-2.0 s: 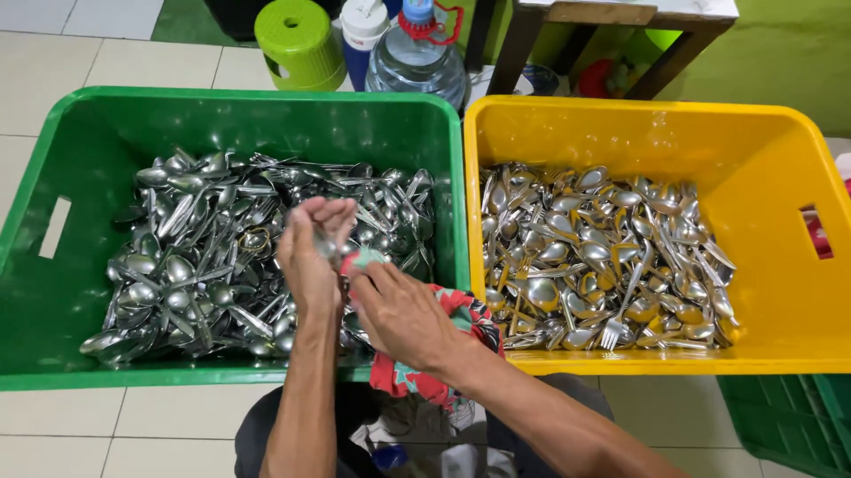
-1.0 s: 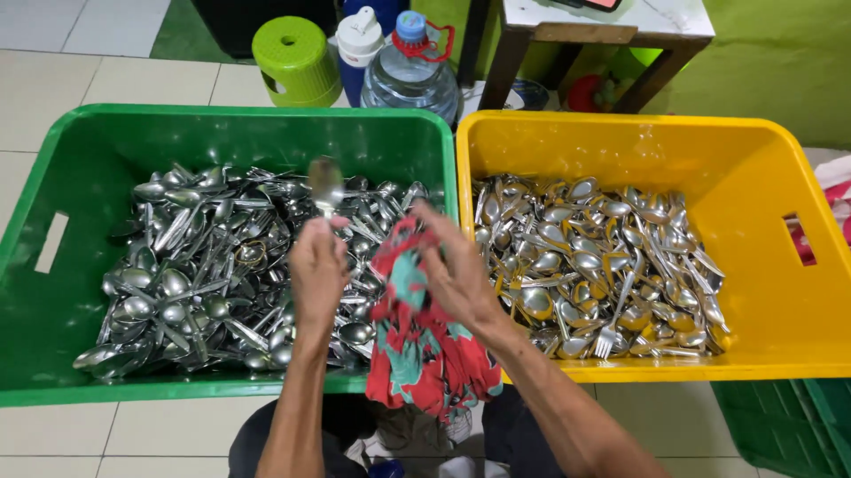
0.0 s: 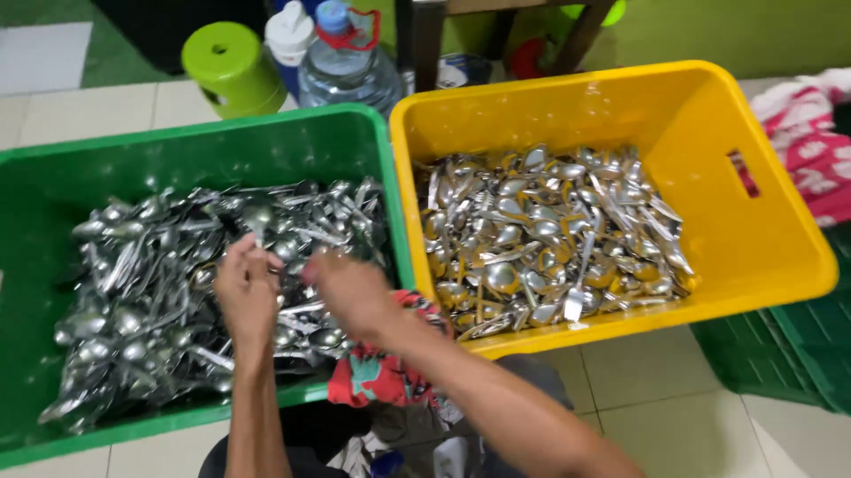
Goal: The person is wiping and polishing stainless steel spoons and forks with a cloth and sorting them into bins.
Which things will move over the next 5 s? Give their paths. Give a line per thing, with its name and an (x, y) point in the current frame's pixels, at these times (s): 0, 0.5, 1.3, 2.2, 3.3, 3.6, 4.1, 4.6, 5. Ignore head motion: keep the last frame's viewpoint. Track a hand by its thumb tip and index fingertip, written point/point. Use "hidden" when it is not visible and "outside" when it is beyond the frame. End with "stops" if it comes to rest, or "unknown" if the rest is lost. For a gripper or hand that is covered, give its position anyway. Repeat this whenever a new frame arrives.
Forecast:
red floral cloth: (386, 358) (395, 330) outside (410, 306) (407, 330) (371, 340) (364, 337) (366, 366) (374, 365)
steel spoon: hidden hidden hidden hidden (299, 315) (291, 337) (305, 333) (294, 314) (323, 286)
left hand: (258, 256)/(258, 237) (365, 328)/(336, 278) outside/(424, 455) (283, 322)/(284, 316) (277, 333)/(280, 346) (288, 344)/(297, 357) (260, 316)/(245, 345) (276, 293)/(271, 316) (327, 297)/(327, 317)
right hand: (318, 281)/(317, 276) (392, 248)/(369, 236) outside (402, 263)/(414, 252) (385, 314)/(400, 286) (334, 345)/(327, 300) (362, 284)/(354, 290) (345, 351)/(339, 340) (370, 333)/(379, 328)

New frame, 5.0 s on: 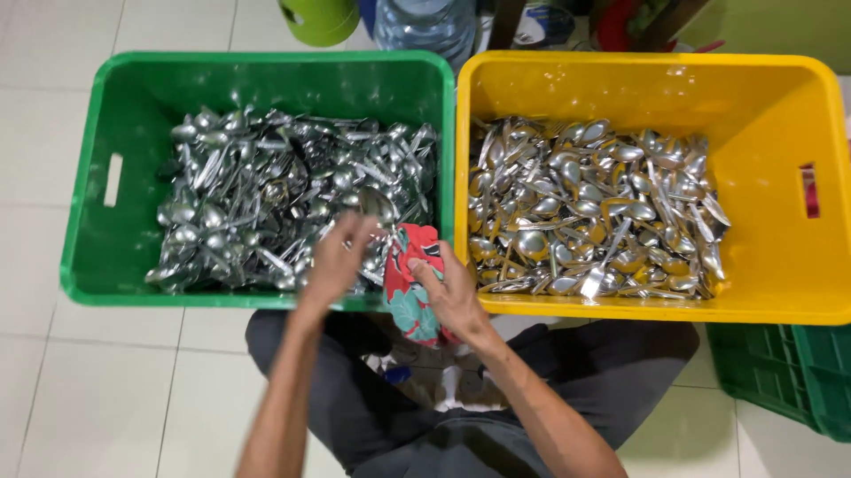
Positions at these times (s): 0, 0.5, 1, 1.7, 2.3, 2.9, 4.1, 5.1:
red floral cloth: (414, 289) (430, 301) (408, 275) (421, 294) (411, 263) (398, 266) (434, 313) (500, 317)
steel spoon: (378, 215) (350, 212) (380, 256) (366, 265) (390, 269) (365, 246) hidden hidden
left hand: (381, 225)/(378, 242) (346, 236)/(370, 239) (373, 272)/(389, 281) (367, 274)/(377, 275) (365, 252)/(356, 234) (339, 219)/(364, 216) (455, 219)/(471, 202) unknown
right hand: (414, 262)/(421, 259) (440, 268)/(445, 255) (395, 226)/(391, 210) (364, 239)/(355, 218) (384, 233)/(422, 201) (377, 276)/(367, 256) (445, 261)/(434, 267) (648, 203)/(651, 169)

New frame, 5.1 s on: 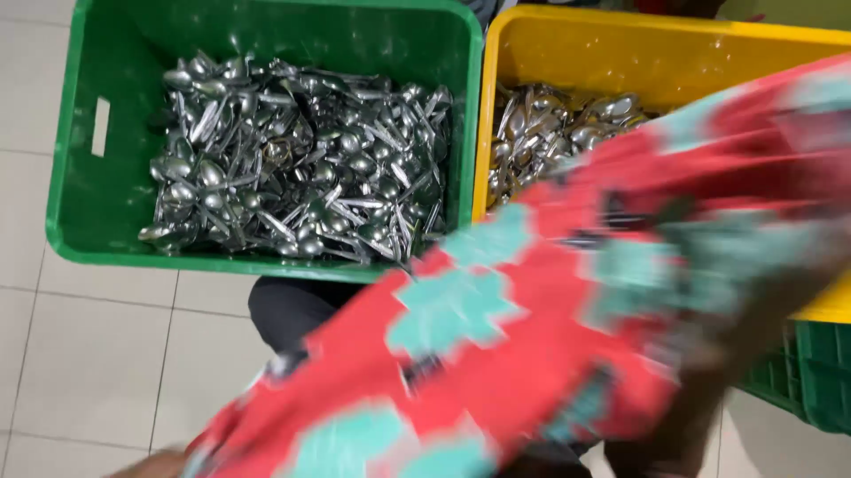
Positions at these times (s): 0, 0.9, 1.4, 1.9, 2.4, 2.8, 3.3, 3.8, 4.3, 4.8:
red floral cloth: (519, 305) (417, 314) (414, 327) (399, 343) (405, 320) (405, 314) (392, 355) (396, 351) stops
steel spoon: hidden hidden (328, 199) (354, 217) (365, 184) (368, 193) (359, 200) (347, 208) (307, 151) (386, 226)
right hand: (698, 192)/(709, 154) (450, 208)/(460, 190) (455, 203)/(460, 189) (383, 212)/(369, 197) (436, 170)/(428, 166) (426, 177)/(416, 165) (359, 220)/(356, 197) (390, 252)/(393, 234) (379, 246)/(386, 238) (395, 203)/(394, 192)

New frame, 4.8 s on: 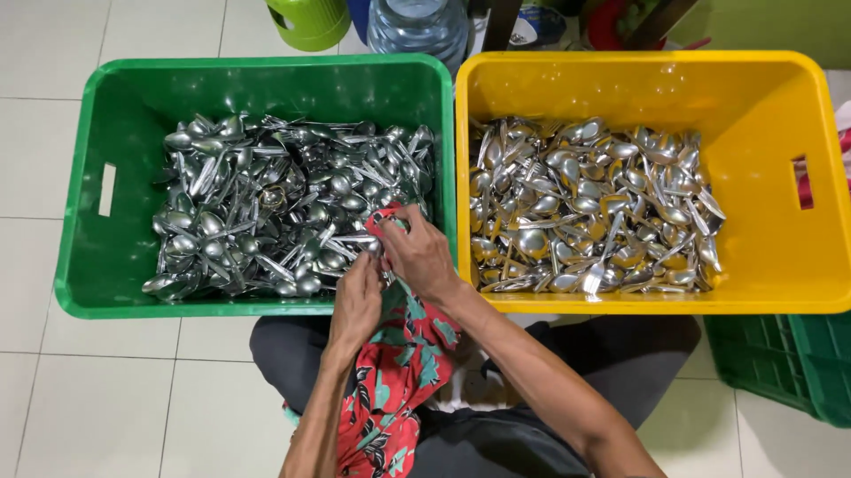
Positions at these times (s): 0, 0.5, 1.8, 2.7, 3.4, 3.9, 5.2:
red floral cloth: (392, 372) (388, 375) (400, 368) (405, 359) (392, 368) (382, 392) (414, 315)
steel spoon: (376, 255) (359, 250) (365, 266) (390, 248) (329, 256) (319, 247) hidden
left hand: (371, 269)/(383, 273) (357, 269)/(370, 270) (362, 285)/(367, 279) (380, 270)/(374, 279) (303, 201)/(338, 195) (277, 206)/(312, 200) (393, 320)/(393, 343)
right hand: (384, 233)/(382, 223) (375, 241)/(368, 224) (379, 246)/(370, 233) (374, 253)/(394, 262) (383, 271)/(380, 266) (366, 305)/(360, 302) (495, 212)/(485, 188)

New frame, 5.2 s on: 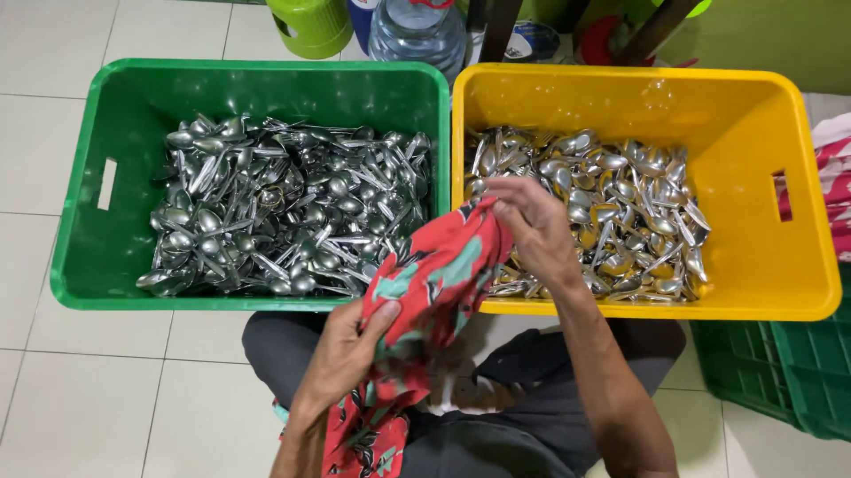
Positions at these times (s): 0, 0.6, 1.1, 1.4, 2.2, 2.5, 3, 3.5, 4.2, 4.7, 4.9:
red floral cloth: (415, 305) (405, 346) (485, 301) (463, 312) (432, 308) (432, 309) (385, 366) (383, 369) (377, 352) stops
steel spoon: hidden hidden hidden hidden hidden hidden (367, 229) (356, 252) (361, 253) (348, 240) (356, 229)
left hand: (394, 309)/(394, 333) (377, 277)/(361, 313) (478, 319)/(474, 331) (449, 306)/(445, 310) (409, 236)/(407, 233) (401, 224)/(398, 227) (354, 241)/(358, 242) (350, 253)/(358, 255) (342, 263)/(354, 266) (328, 235)/(337, 241) (343, 210)/(351, 224)
right hand: (496, 207)/(487, 185) (489, 335)/(484, 308) (525, 220)/(509, 214) (481, 236)/(484, 236) (466, 248)/(466, 247) (459, 249)/(464, 257) (405, 240)/(413, 212) (378, 249)/(368, 227) (396, 228)/(393, 200) (380, 254)/(373, 218) (378, 249)/(372, 230)

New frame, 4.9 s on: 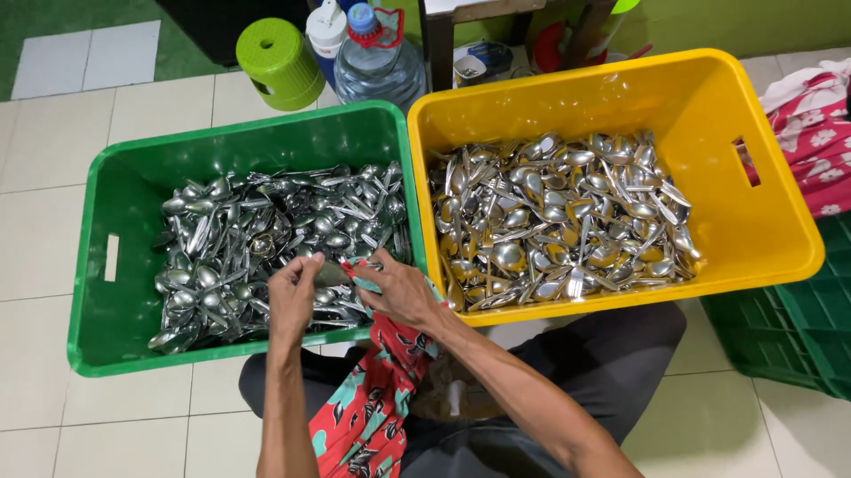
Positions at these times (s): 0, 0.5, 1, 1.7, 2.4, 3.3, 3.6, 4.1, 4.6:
red floral cloth: (372, 392) (386, 380) (390, 378) (388, 365) (376, 373) (384, 377) (350, 408) (371, 388) (366, 383)
steel spoon: (335, 274) (363, 254) (370, 242) (344, 288) (364, 296) (357, 279) (362, 275) (331, 265) hidden
left hand: (319, 257)/(329, 269) (367, 280)/(350, 272) (370, 288)/(358, 286) (344, 268)/(344, 282) (363, 300)/(369, 307) (352, 305)/(362, 293) (358, 297)/(360, 269) (301, 268)/(331, 235) (322, 267)/(340, 242)
right hand: (359, 289)/(351, 272) (371, 266)/(369, 262) (371, 263)/(378, 268) (403, 261)/(391, 248) (383, 261)/(374, 259) (380, 263)/(382, 249) (377, 273)/(375, 259) (356, 315)/(333, 303) (340, 277)/(330, 250)

